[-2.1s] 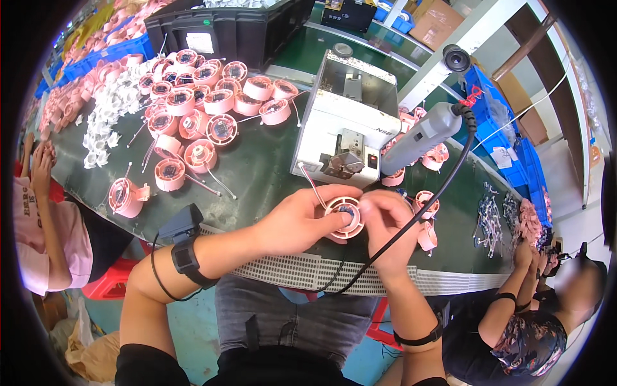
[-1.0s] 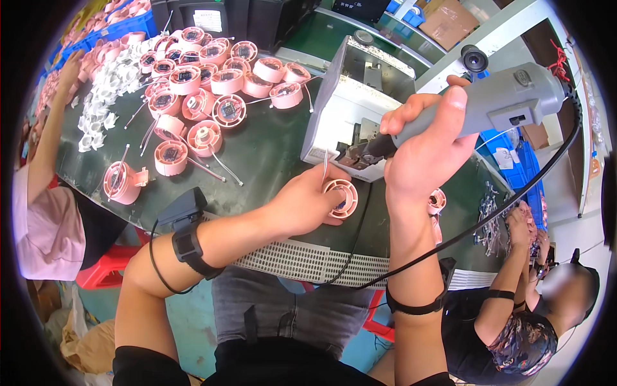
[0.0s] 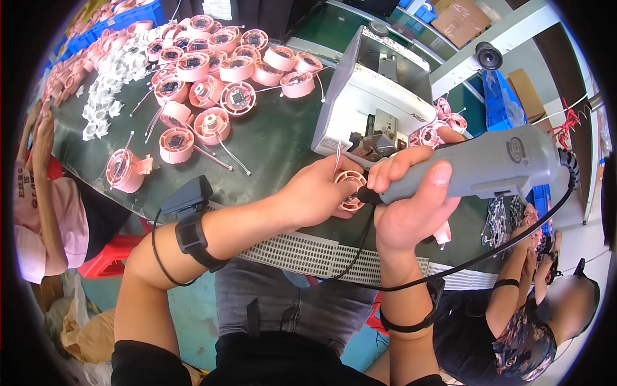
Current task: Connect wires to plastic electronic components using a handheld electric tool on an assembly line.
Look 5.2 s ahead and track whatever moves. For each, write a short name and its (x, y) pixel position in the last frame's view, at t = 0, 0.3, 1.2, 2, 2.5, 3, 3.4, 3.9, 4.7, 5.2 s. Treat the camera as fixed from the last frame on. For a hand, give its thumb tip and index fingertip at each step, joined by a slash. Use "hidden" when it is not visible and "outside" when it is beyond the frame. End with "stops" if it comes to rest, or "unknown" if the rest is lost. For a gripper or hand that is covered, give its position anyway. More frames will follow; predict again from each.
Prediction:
gray electric screwdriver: (468, 171) (463, 174) (462, 216) (464, 210) (458, 155) stops
pink housing with side bracket: (125, 170) (125, 170) (125, 170) (277, 133) (277, 115) stops
round pink housing with wires: (442, 233) (442, 233) (442, 233) (442, 233) (440, 227) (390, 211) (380, 213) (370, 217) (351, 208) (354, 202)
left hand: (358, 181)/(359, 180) (360, 182)/(361, 180) (156, 115)/(127, 65) (296, 143)/(286, 107) (283, 129)/(288, 81) (400, 224)/(405, 213) (377, 242)/(405, 198) (371, 224)/(390, 211) (368, 167)/(372, 204) (372, 174)/(379, 190)
right hand: (437, 158)/(434, 129) (417, 175)/(426, 129) (440, 209)/(440, 179) (410, 210)/(417, 185) (423, 223)/(453, 205) (380, 234)/(400, 227) (413, 214)/(408, 201) (379, 208)/(371, 202) (370, 231)/(378, 231) (378, 215)/(397, 199)

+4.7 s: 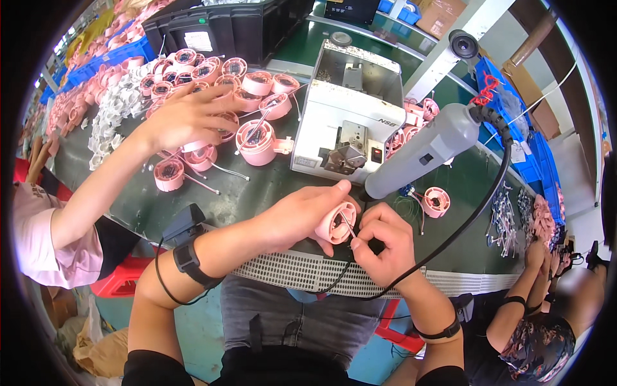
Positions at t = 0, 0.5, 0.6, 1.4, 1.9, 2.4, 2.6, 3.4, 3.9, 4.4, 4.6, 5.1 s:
gray electric screwdriver: (422, 152) (422, 152) (422, 152) (422, 152) (422, 152) (493, 133) (452, 90) (431, 160) (426, 158) (420, 180) (415, 154) (415, 154)
round pink housing with wires: (336, 222) (339, 217) (338, 213) (358, 218) (352, 216) (337, 204) (337, 204) (339, 202) (340, 203) (327, 201) (237, 193) (147, 132)
round pink housing with wires: (436, 202) (436, 202) (436, 202) (436, 202) (436, 202) (436, 202) (436, 202) (436, 202) (436, 202) (436, 202) (437, 204) (362, 231)
left hand: (345, 180)/(357, 216) (349, 187)/(363, 202) (348, 184)/(360, 193) (357, 215)/(376, 184) (359, 216)/(365, 189) (338, 198)/(347, 191) (338, 195)/(347, 193) (338, 191)/(349, 196) (340, 193)/(350, 196) (332, 192)/(341, 196) (242, 193)/(248, 181) (334, 261)/(348, 221)
right hand: (356, 243)/(364, 243) (361, 227)/(378, 210) (364, 224)/(380, 206) (362, 228)/(373, 216) (399, 190)/(432, 166) (482, 111)/(475, 78) (423, 73)/(420, 54) (397, 151)/(405, 124) (396, 154)/(398, 125) (361, 194)/(373, 148) (425, 194)/(444, 172) (383, 222)/(360, 223)

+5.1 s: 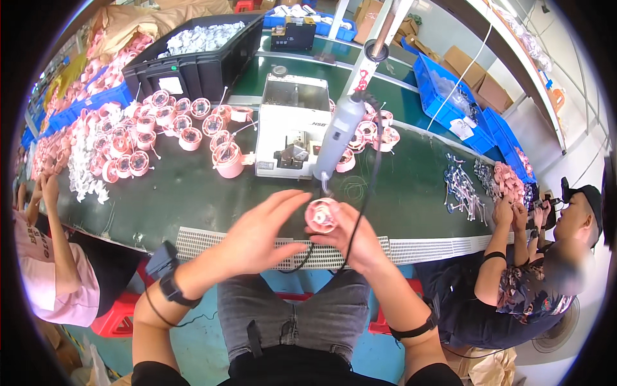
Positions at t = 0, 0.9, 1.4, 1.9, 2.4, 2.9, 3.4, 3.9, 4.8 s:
gray electric screwdriver: (337, 138) (337, 138) (337, 138) (337, 138) (337, 138) (337, 138) (337, 138) (377, 125) (347, 98)
round pink housing with wires: (323, 215) (292, 198) (287, 200) (290, 204) (295, 193) (300, 190) (304, 195) (298, 202) (295, 201)
left hand: (302, 238)/(304, 201) (280, 200)/(304, 179) (283, 170)/(304, 187) (291, 176)/(304, 190) (288, 177)/(306, 176) (288, 187)/(308, 168) (304, 208)/(311, 176) (298, 200)/(307, 186) (294, 195)/(301, 189)
right hand: (336, 202)/(320, 210) (319, 202)/(313, 193) (313, 222)/(322, 220) (302, 217)/(311, 216) (326, 204)/(332, 192) (309, 199)/(311, 185) (308, 201)/(319, 185) (345, 139)/(377, 110) (321, 102)/(326, 91)

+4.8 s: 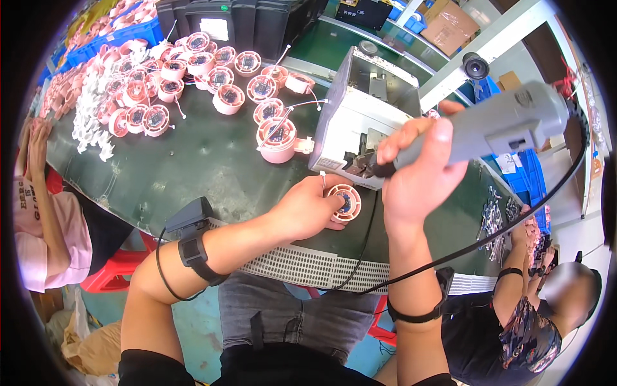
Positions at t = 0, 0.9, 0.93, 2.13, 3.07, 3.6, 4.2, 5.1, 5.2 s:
gray electric screwdriver: (477, 133) (447, 169) (450, 169) (442, 167) stops
round pink housing with wires: (342, 204) (344, 201) (344, 200) (183, 111) stops
round pink housing with wires: hidden hidden hidden (351, 231) (349, 222) (349, 218) (359, 211) (356, 215) (348, 212)
left hand: (345, 200)/(351, 191) (350, 195)/(356, 192) (349, 194)/(354, 192) (374, 233)/(377, 214) (355, 185)/(374, 209) (352, 187)/(369, 197) (366, 200)/(379, 187) (366, 217)/(376, 191) (357, 212)/(362, 197)
right hand: (444, 121)/(440, 102) (404, 173)/(407, 144) (399, 173)/(403, 145) (378, 250)/(396, 231) (373, 244)/(376, 244) (384, 229)/(393, 213) (379, 236)/(386, 218) (406, 209)/(439, 196) (399, 182)/(442, 170)

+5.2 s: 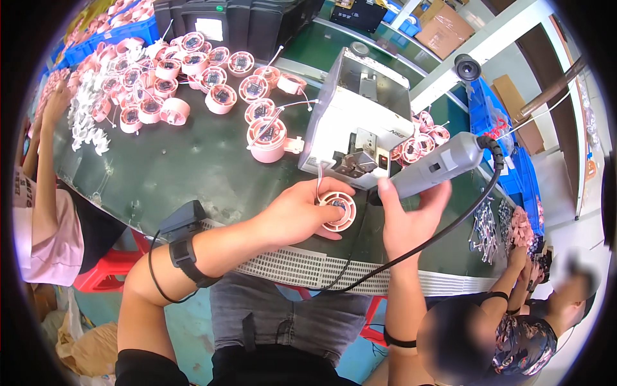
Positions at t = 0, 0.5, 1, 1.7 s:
gray electric screwdriver: (431, 168) (464, 121) (457, 130) (418, 165)
left hand: (345, 211)/(351, 197) (336, 201)/(342, 191) (333, 198)/(341, 192) (335, 190)/(343, 193)
right hand: (387, 182)/(430, 170) (433, 104)/(443, 85) (421, 114)/(433, 103) (382, 158)/(395, 137)

